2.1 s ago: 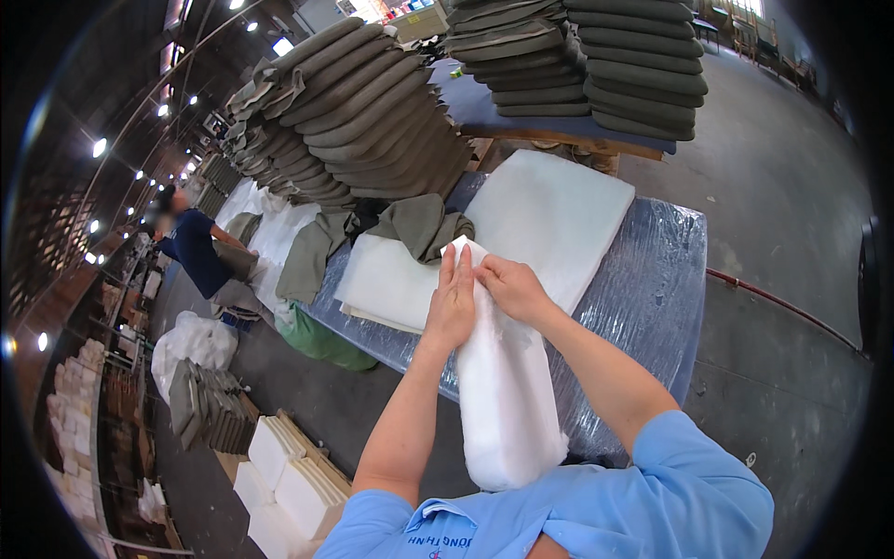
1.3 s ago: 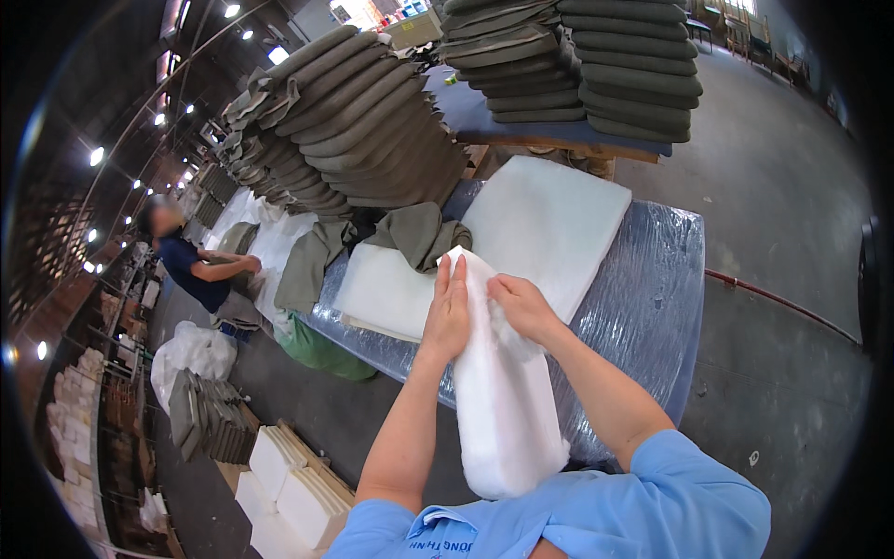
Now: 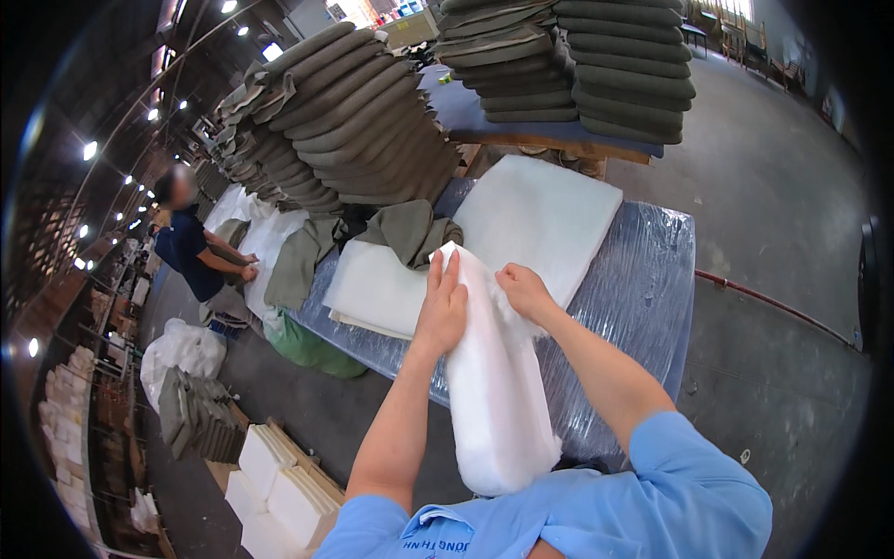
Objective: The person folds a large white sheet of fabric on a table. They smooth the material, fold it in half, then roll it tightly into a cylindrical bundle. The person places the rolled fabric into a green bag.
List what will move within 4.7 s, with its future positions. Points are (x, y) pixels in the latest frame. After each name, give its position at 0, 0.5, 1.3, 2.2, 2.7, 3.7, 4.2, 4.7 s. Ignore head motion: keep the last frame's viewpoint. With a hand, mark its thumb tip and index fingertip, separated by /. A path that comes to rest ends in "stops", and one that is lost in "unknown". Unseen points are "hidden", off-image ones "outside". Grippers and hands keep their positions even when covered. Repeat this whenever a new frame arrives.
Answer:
tuft of white fiber batting: (514, 324) hidden hidden (524, 357) (531, 375) (544, 411) (543, 417) (518, 443)
left hand: (458, 283)/(452, 251) (450, 286)/(443, 255) (469, 311)/(463, 273) (441, 328)/(435, 290) (482, 351)/(474, 304) (489, 387)/(493, 342) (473, 382)/(479, 337) (451, 396)/(444, 355)
right hand: (491, 269)/(494, 277) (483, 265)/(486, 276) (477, 295)/(483, 310) (505, 313)/(506, 323) (498, 339)/(504, 348) (526, 364)/(529, 372) (519, 363)/(522, 367) (495, 399)/(498, 398)

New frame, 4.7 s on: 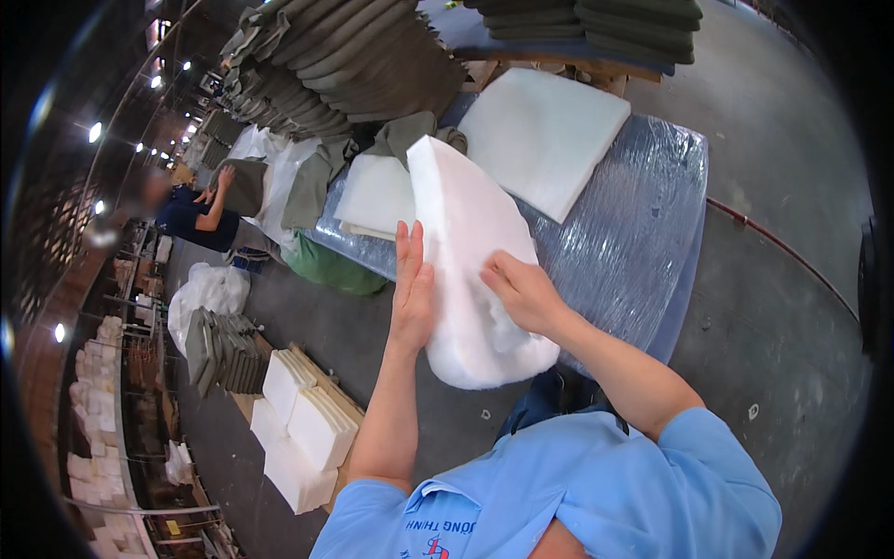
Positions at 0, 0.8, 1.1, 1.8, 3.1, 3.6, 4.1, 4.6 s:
white batting-wrapped foam cushion: (475, 268) (471, 281) (463, 275) (458, 270) (503, 282) (491, 282) (493, 290) (494, 277)
tuft of white fiber batting: (507, 330) (593, 391) (579, 382) (572, 339) hidden hidden hidden hidden
left hand: (438, 270)/(434, 228) (414, 306)/(389, 260) (382, 281)/(370, 244) (347, 246)/(353, 254) (457, 279)/(435, 250) (464, 296)/(445, 266) (496, 315)/(471, 275) (492, 314)/(471, 271)
right hand: (485, 278)/(490, 279) (582, 356)/(581, 344) (566, 361)/(561, 327) (569, 300)/(574, 263) (555, 258)/(567, 264) (502, 302)/(517, 311) (520, 296)/(530, 306) (501, 295)/(510, 299)

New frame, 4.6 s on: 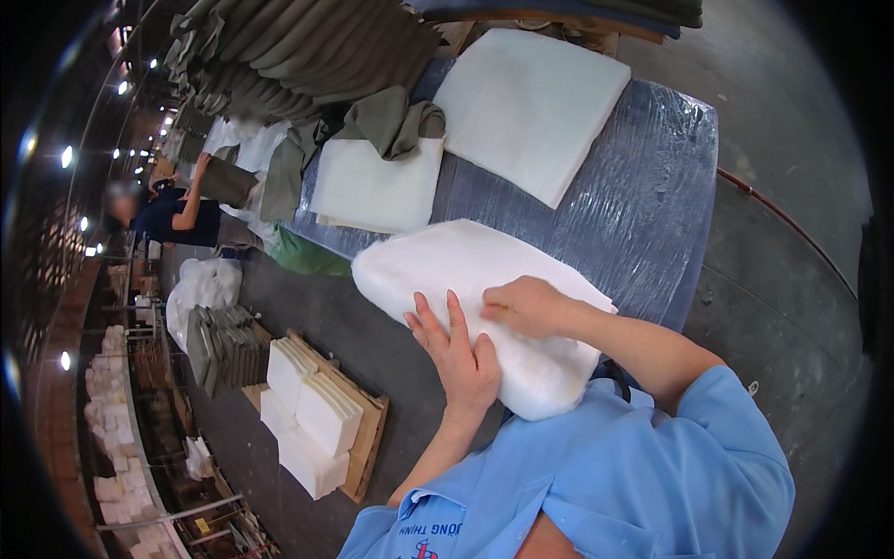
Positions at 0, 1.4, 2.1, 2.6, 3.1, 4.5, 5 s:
tuft of white fiber batting: hidden hidden (591, 340) (590, 338) (592, 344) (607, 392) (604, 383)
left hand: (477, 340)/(451, 296) (521, 365)/(493, 316) (520, 362)/(485, 312) (512, 376)/(489, 326) (514, 367)/(516, 327) (546, 392)/(544, 335) (548, 393)/(539, 334)
right hand: (487, 314)/(498, 314) (516, 342)/(527, 339) (540, 295)/(549, 297) (552, 303)/(563, 303) (560, 317)/(560, 312) (564, 373)/(566, 362) (569, 354)/(569, 344)

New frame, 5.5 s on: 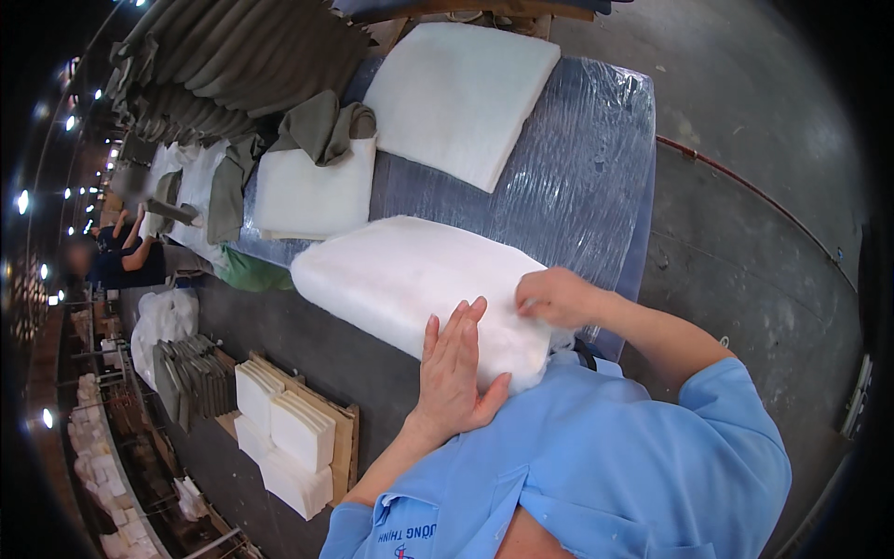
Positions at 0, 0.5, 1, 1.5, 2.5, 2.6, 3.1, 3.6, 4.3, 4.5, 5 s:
white batting-wrapped foam cushion: (426, 291) (414, 294) (428, 303) (436, 294) (421, 261) (419, 261) (459, 283) (419, 318) (430, 358) (404, 366) (395, 367)
tuft of white fiber batting: (560, 337) (569, 314) (586, 314) (593, 303) hidden hidden (663, 345) (604, 364) (461, 322) hidden hidden
left hand: (505, 374)/(475, 311) (548, 370)/(537, 325) (432, 281)/(431, 256) (344, 246)/(353, 232) (455, 278)/(451, 248) (448, 264)/(449, 251) (286, 246)/(353, 226) (316, 327)/(339, 286) (320, 357)/(350, 317) (312, 349)/(353, 313) (314, 338)/(341, 299)
right hand: (521, 319)/(519, 313) (536, 280)/(536, 276) (566, 274)/(571, 272) (579, 267)/(573, 267) (549, 300)/(538, 264) (545, 292)/(535, 263) (581, 319)/(595, 287) (499, 349)/(518, 304) (402, 297)/(421, 293) (358, 341)/(365, 327) (346, 353)/(346, 337)

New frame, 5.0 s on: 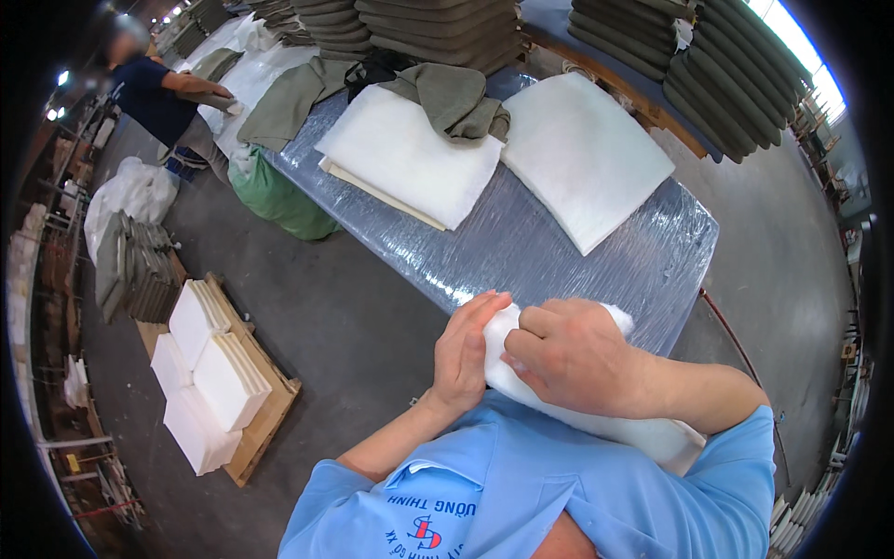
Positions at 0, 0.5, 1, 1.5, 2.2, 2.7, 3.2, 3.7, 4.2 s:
left hand: (477, 333)/(505, 300) (502, 355)/(516, 338) (519, 325)/(519, 331) (514, 325)/(516, 329) (516, 325)/(515, 331) (480, 361)/(484, 319) (516, 362)/(514, 305) (506, 351)/(505, 283) (500, 344)/(514, 291)
right hand: (515, 365)/(528, 349) (531, 345)/(533, 332) (533, 324)/(533, 331) (528, 336)/(535, 337) (521, 342)/(532, 341) (520, 334)/(532, 354) (539, 321)/(534, 321) (544, 351)/(545, 345) (570, 344)/(564, 340)

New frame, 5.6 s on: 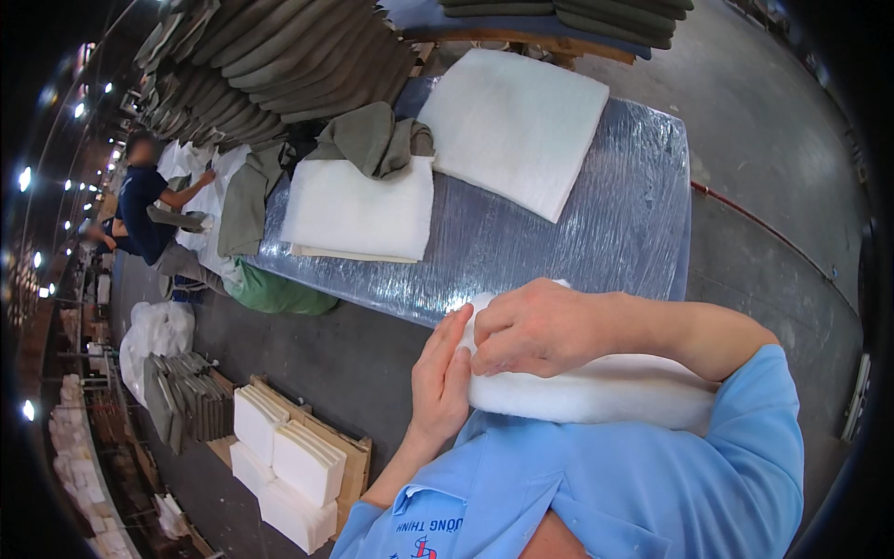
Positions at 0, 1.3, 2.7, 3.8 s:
white batting-wrapped foam cushion: (587, 384) (582, 386) (612, 316) (639, 347)
tuft of white fiber batting: hidden (528, 342) (782, 361) (755, 346)
left hand: (461, 353)/(462, 309) (480, 339)/(491, 339) (492, 246)/(499, 270) (700, 354)/(682, 321)
right hand: (499, 373)/(495, 366) (505, 372)/(521, 336) (786, 310)/(785, 281) (731, 311)/(717, 309)

